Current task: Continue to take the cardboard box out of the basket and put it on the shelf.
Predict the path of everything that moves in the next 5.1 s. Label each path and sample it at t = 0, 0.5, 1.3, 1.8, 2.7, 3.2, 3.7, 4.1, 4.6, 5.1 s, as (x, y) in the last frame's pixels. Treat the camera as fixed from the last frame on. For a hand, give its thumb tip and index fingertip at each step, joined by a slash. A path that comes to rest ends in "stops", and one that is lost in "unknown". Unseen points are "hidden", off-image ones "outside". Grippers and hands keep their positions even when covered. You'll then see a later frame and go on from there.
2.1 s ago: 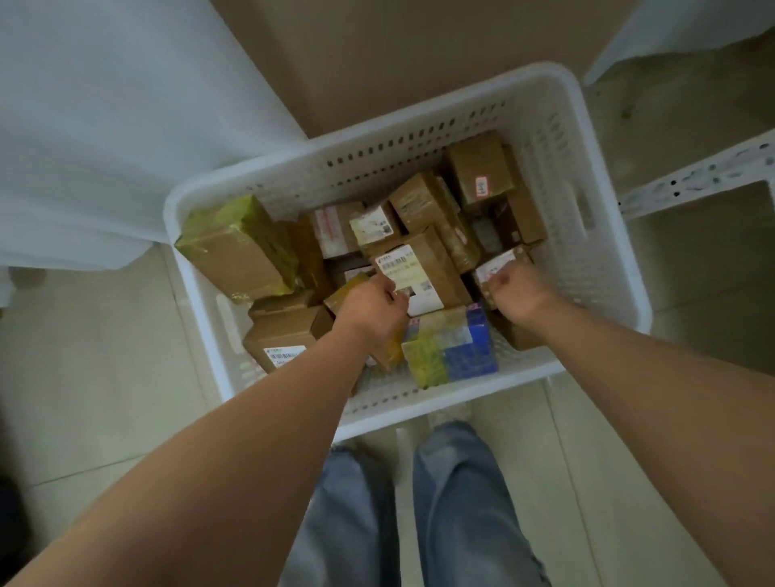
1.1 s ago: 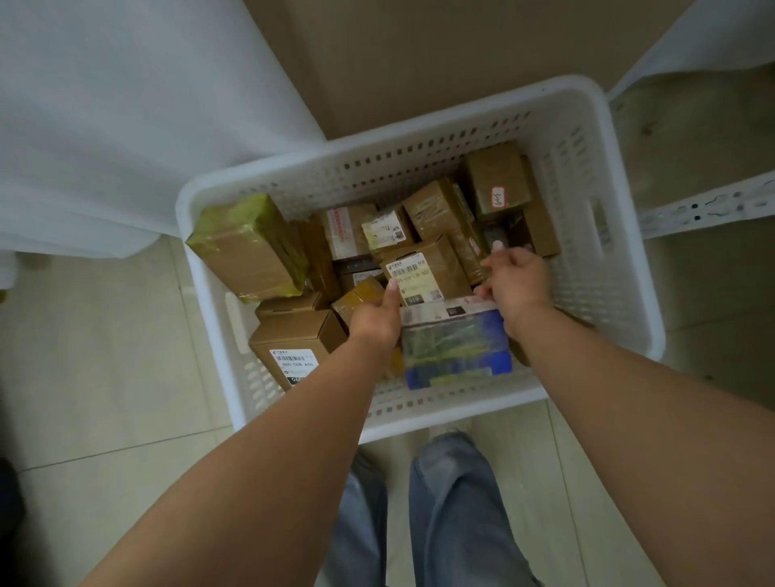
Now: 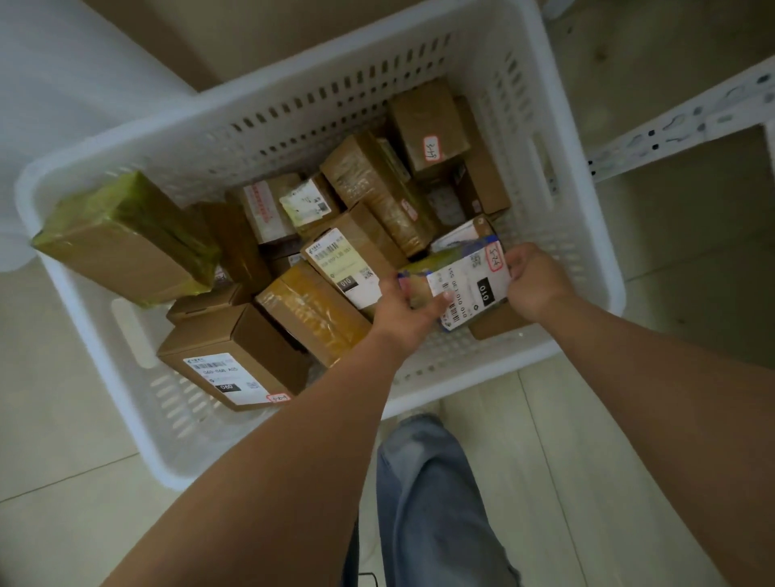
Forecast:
blue box with white label: (458, 284) (398, 260) (304, 190) hidden hidden hidden hidden hidden hidden hidden
left hand: (450, 295)/(408, 272) (367, 218)/(362, 206) (267, 165)/(273, 171) outside unknown
right hand: (517, 283)/(499, 265) (423, 206)/(416, 232) (337, 137)/(323, 197) unknown

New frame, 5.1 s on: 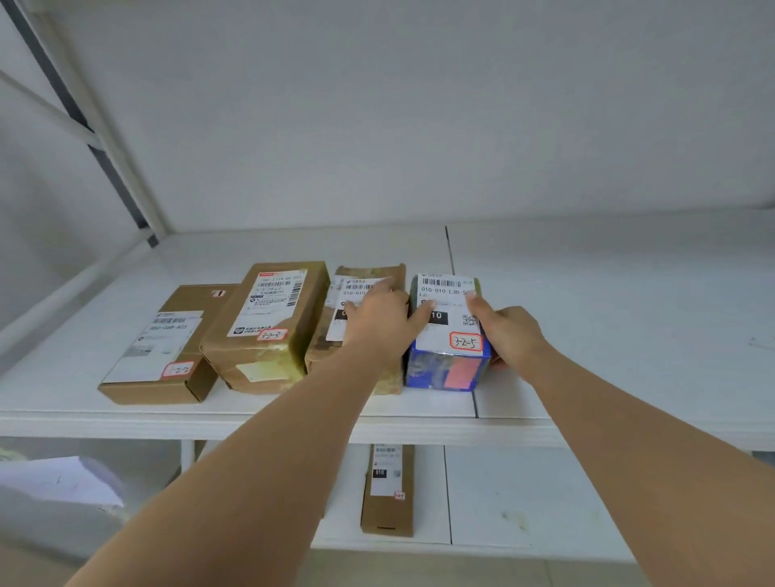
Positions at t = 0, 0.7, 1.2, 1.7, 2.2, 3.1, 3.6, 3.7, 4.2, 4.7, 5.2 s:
blue box with white label: (447, 332) (463, 344) hidden hidden hidden hidden hidden hidden hidden hidden hidden
left hand: (427, 300)/(405, 320) (309, 323)/(309, 315) outside outside outside outside outside outside outside outside outside
right hand: (468, 292)/(473, 338) (371, 303)/(378, 304) outside/(12, 491) outside outside outside outside outside outside outside outside

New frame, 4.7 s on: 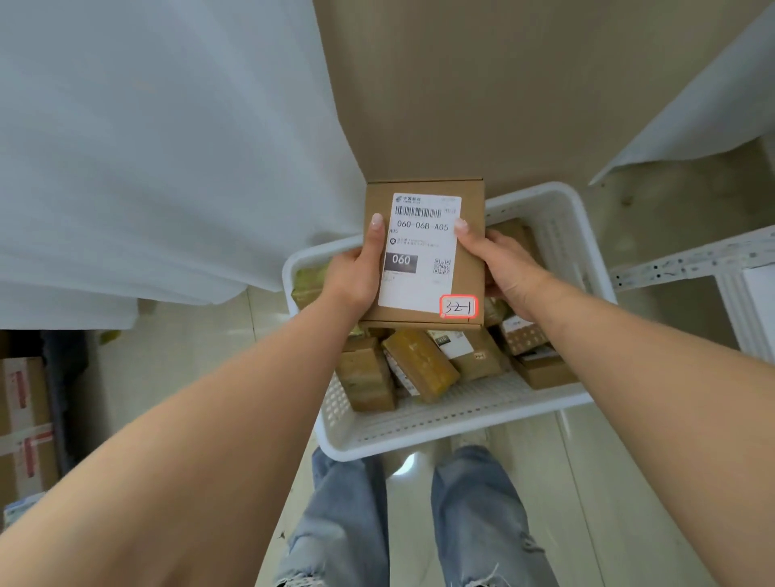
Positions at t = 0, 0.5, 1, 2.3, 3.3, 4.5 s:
flat brown box labelled 060: (424, 253) (496, 229) (649, 225) hidden hidden hidden
left hand: (379, 211)/(395, 259) (452, 181)/(451, 241) (604, 159)/(576, 229) unknown
right hand: (451, 221)/(447, 235) (543, 189)/(516, 211) (724, 188)/(665, 214) unknown

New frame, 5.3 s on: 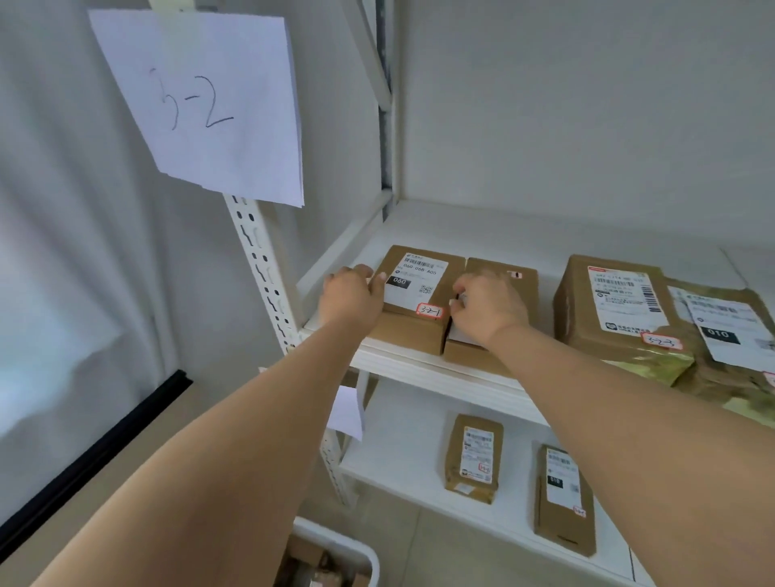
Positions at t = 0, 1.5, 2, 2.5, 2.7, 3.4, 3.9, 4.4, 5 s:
left hand: (378, 269)/(368, 269) outside outside outside outside outside outside outside outside
right hand: (455, 295)/(457, 289) outside outside outside outside outside outside outside outside

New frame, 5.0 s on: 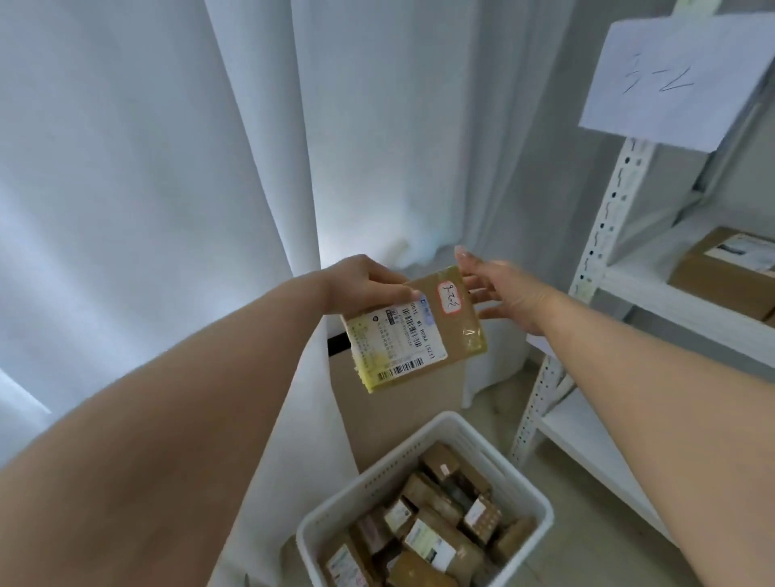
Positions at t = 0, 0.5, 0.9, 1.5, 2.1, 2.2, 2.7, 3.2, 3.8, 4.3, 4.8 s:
box with yellow-green tape: (414, 328) (554, 305) outside outside outside outside outside (689, 184) outside hidden hidden
left hand: (418, 293)/(419, 301) (604, 298)/(610, 261) outside outside outside outside outside/(758, 302) (666, 110)/(642, 181) outside outside outside
right hand: (454, 252)/(446, 283) (622, 325)/(582, 272) outside outside outside outside outside outside/(694, 190) outside unknown

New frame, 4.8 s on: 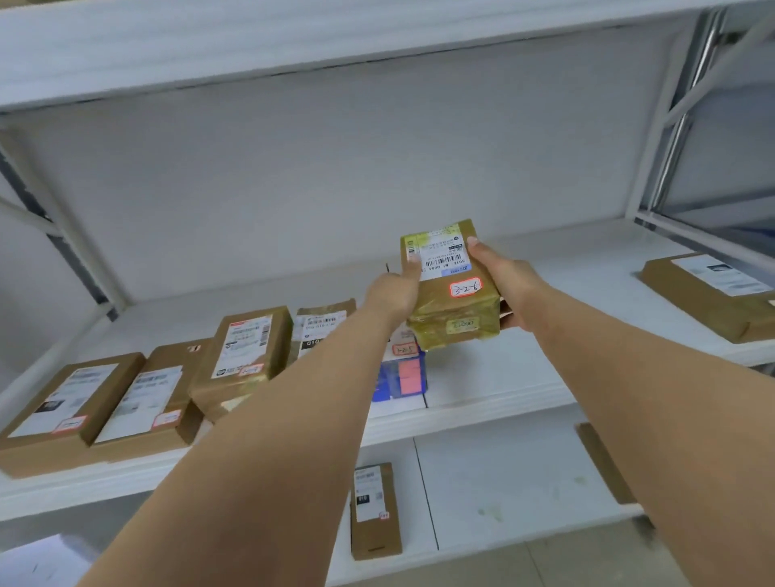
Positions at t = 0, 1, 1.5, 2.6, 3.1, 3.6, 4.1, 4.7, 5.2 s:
box with yellow-green tape: (449, 284) (452, 333) (452, 333) hidden hidden hidden hidden hidden hidden
left hand: (415, 252)/(415, 292) (381, 300)/(361, 292) (112, 457)/(94, 464) outside outside outside outside outside outside
right hand: (463, 239)/(459, 277) (429, 284)/(440, 284) (162, 432)/(205, 414) outside outside outside outside outside outside

